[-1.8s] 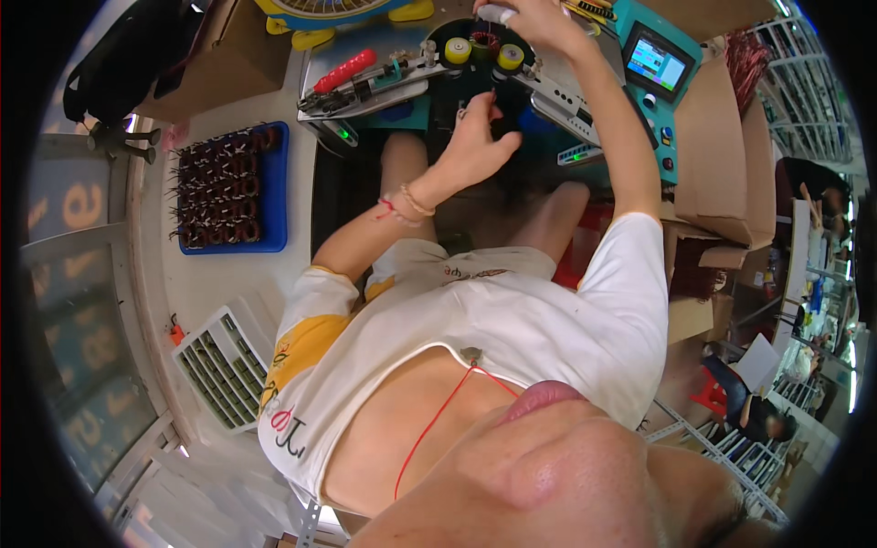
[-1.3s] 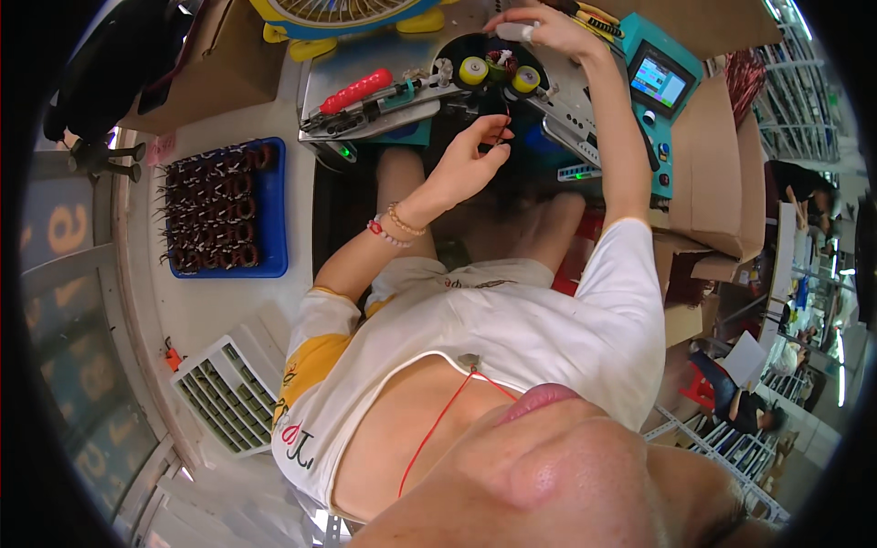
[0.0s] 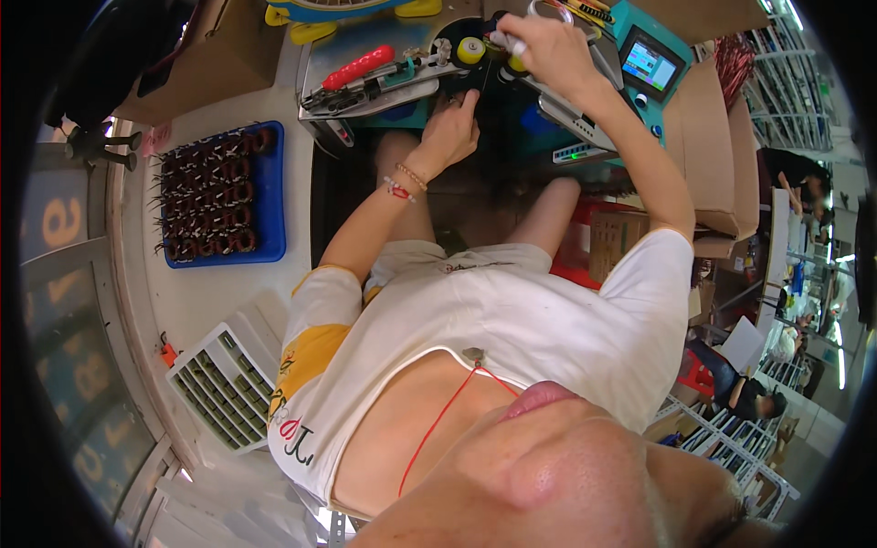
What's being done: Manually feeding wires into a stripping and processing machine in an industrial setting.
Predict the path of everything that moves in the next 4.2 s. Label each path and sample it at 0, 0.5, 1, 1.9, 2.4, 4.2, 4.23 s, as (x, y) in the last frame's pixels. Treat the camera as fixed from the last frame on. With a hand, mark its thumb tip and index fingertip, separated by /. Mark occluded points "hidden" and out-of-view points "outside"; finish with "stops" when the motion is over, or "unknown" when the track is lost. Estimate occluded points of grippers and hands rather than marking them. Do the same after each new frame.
thin copper-red wire: hidden hidden hidden hidden (492, 85) (472, 114) (470, 111)
left hand: (476, 119)/(477, 95) (476, 94)/(476, 75) (271, 16)/(276, 69) (486, 100)/(473, 71) (505, 135)/(486, 102) (485, 104)/(490, 80) (481, 106)/(483, 80)
right hand: (509, 41)/(502, 30) (525, 44)/(514, 21) (507, 56)/(505, 43) (505, 39)/(497, 32) (493, 21)/(493, 9) (512, 117)/(495, 93) (508, 116)/(486, 91)

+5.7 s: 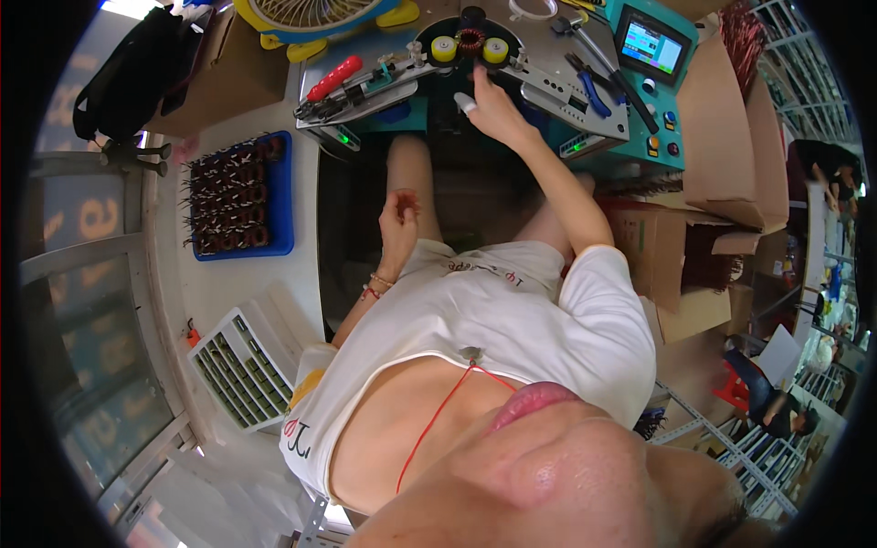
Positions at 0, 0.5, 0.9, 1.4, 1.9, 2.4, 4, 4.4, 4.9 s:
copper-red wire with white tip: hidden hidden hidden (716, 63) (740, 59) (458, 86) hidden hidden hidden
left hand: (408, 211)/(415, 197) (422, 208)/(429, 197) (407, 206)/(413, 201) (424, 195)/(432, 192) (431, 190)/(437, 188) (463, 98)/(484, 92) outside (469, 87)/(461, 75) (474, 90)/(475, 85)
right hand: (461, 99)/(476, 59) (431, 91)/(455, 58) (590, 135)/(560, 114) (722, 37)/(720, 42) (759, 2)/(760, 11) (531, 131)/(512, 114) unknown

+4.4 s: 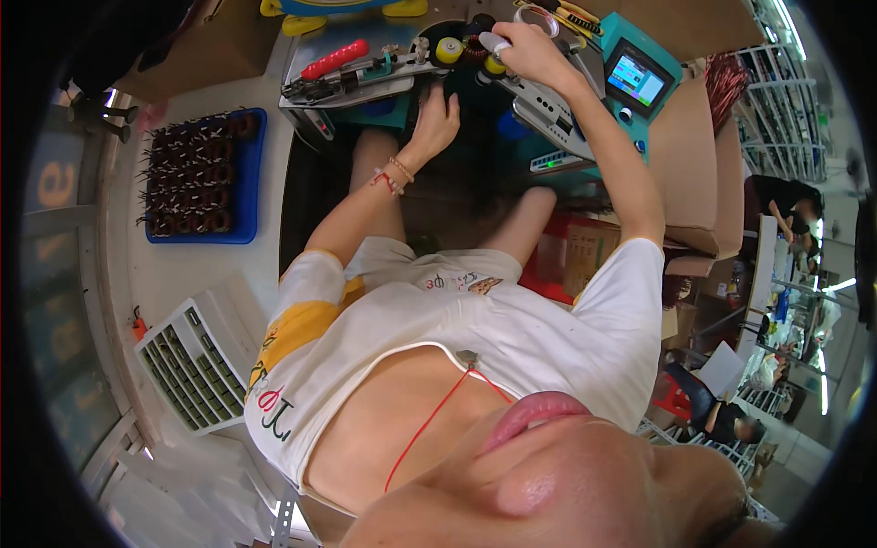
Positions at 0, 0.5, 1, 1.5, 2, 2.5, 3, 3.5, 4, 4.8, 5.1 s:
copper-red wire with white tip: hidden hidden (471, 195) hidden hidden hidden (496, 93) (487, 130) (480, 150) hidden hidden
left hand: (456, 92)/(449, 79) (457, 96)/(459, 91) (477, 140)/(486, 154) (475, 68)/(459, 40) (465, 46)/(443, 21) (471, 86)/(458, 69) (463, 33)/(482, 36) (383, 27)/(353, 52) (333, 16)/(335, 42) (475, 67)/(454, 44) (487, 70)/(466, 47)
right hand: (505, 45)/(494, 33) (494, 63)/(486, 56) (483, 123)/(466, 100) outside/(490, 11) (495, 40)/(469, 30) (569, 227)/(560, 211) (520, 191)/(512, 177) (486, 59)/(470, 38) (494, 66)/(477, 43) (489, 9)/(482, 8) (489, 16)/(476, 9)

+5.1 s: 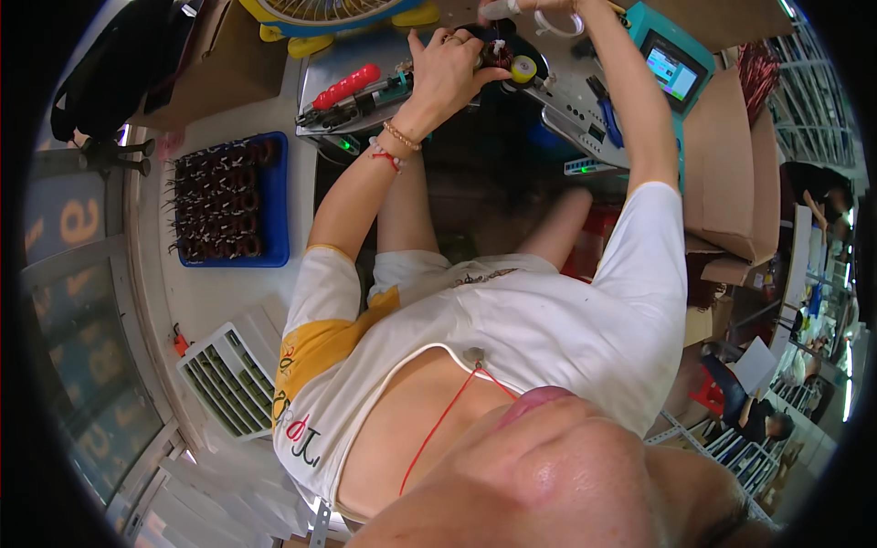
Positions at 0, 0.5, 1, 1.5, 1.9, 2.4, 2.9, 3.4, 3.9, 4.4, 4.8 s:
wire-wound ring coil: (499, 53) (499, 53) (499, 53) (499, 53) (499, 53) (499, 53) (499, 53) (499, 53) (499, 53) (492, 49) (482, 65)
red-handled toggle clamp: (345, 86) (345, 86) (345, 86) (345, 86) (345, 86) (345, 86) (345, 86) (345, 86) (345, 86) (277, 109) (303, 99)
left hand: (506, 74)/(481, 50) (487, 99)/(469, 77) (471, 24)/(471, 19) (488, 68)/(458, 38) (488, 83)/(469, 59) (481, 100)/(473, 104) (417, 46)/(449, 56) (492, 59)/(462, 36) (445, 47)/(430, 35) (247, 54)/(270, 95) (377, 76)/(370, 53)
right hand: (500, 16)/(486, 7) (601, 217)/(590, 193) (557, 205)/(544, 185) (496, 28)/(485, 5) (531, 35)/(496, 6) (576, 200)/(570, 179) (529, 99)/(515, 75) (500, 5)/outside (520, 29)/(506, 3) (511, 64)/(489, 40) (505, 70)/(484, 63)

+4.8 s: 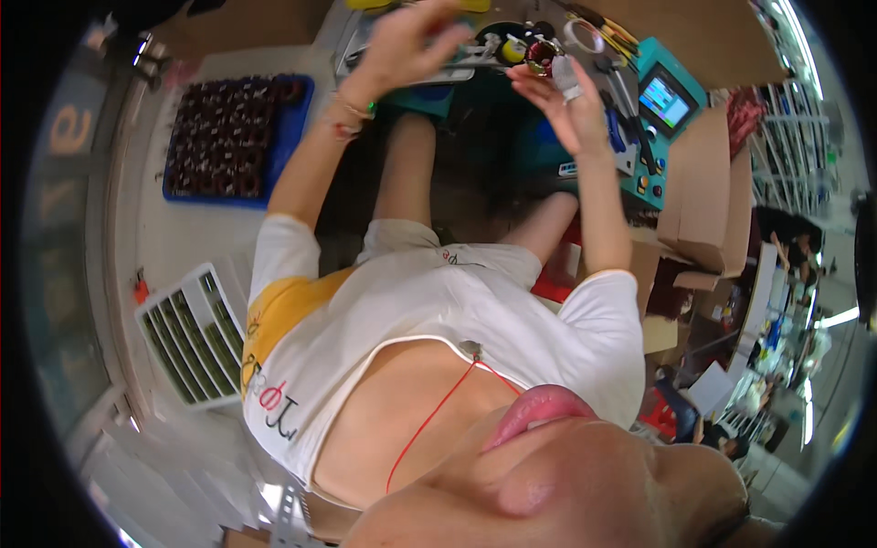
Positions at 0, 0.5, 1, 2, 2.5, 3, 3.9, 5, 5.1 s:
wire-wound ring coil: (540, 56) (310, 118) (272, 109) hidden hidden hidden hidden hidden hidden
green ring core: hidden hidden hidden hidden (188, 284) (446, 114) hidden (530, 43) (530, 43)
red-handled toggle clamp: (383, 31) (408, 34) (408, 34) (408, 34) (408, 34) hidden hidden (402, 7) (410, 24)
left hand: (452, 36)/(452, 15) (332, 114)/(307, 108) (285, 113)/(267, 112) (203, 298)/(193, 290) (156, 271)/(178, 254) (415, 102)/(446, 98) (463, 21)/(455, 8) outside/(400, 2) (428, 21)/(420, 16)
right hand: (555, 66)/(537, 57) (435, 137)/(422, 132) (593, 186)/(596, 182) (486, 197)/(478, 190) (496, 213)/(490, 206) (509, 198)/(503, 180) (555, 70)/(558, 45) (684, 300)/(687, 292) (678, 312)/(678, 308)

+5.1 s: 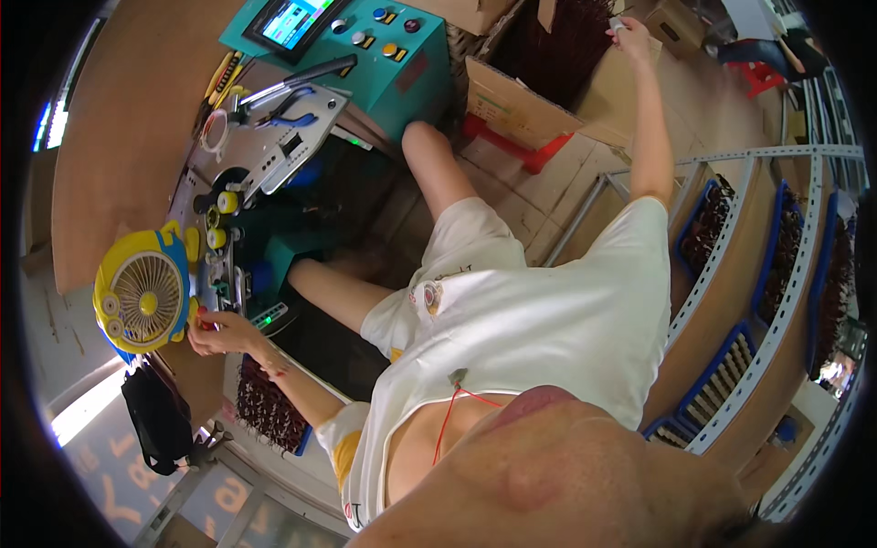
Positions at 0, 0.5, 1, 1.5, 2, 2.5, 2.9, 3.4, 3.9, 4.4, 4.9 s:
left hand: (202, 309)/(200, 312) (296, 311)/(291, 306) (331, 260)/(336, 256) (324, 252)/(328, 249) (320, 245)/(322, 243) (329, 253)/(330, 252) (338, 265)/(338, 266) (330, 273)/(335, 274) (323, 287)/(332, 288) (293, 295)/(297, 290) (320, 297)/(325, 294)
right hand: (610, 19)/(606, 14) (576, 9)/(581, 6) (592, 9)/(590, 3) (593, 10)/(588, 3) (596, 7)/(597, 7) (585, 12)/(588, 13) (583, 9)/(588, 15) outside outside outside outside

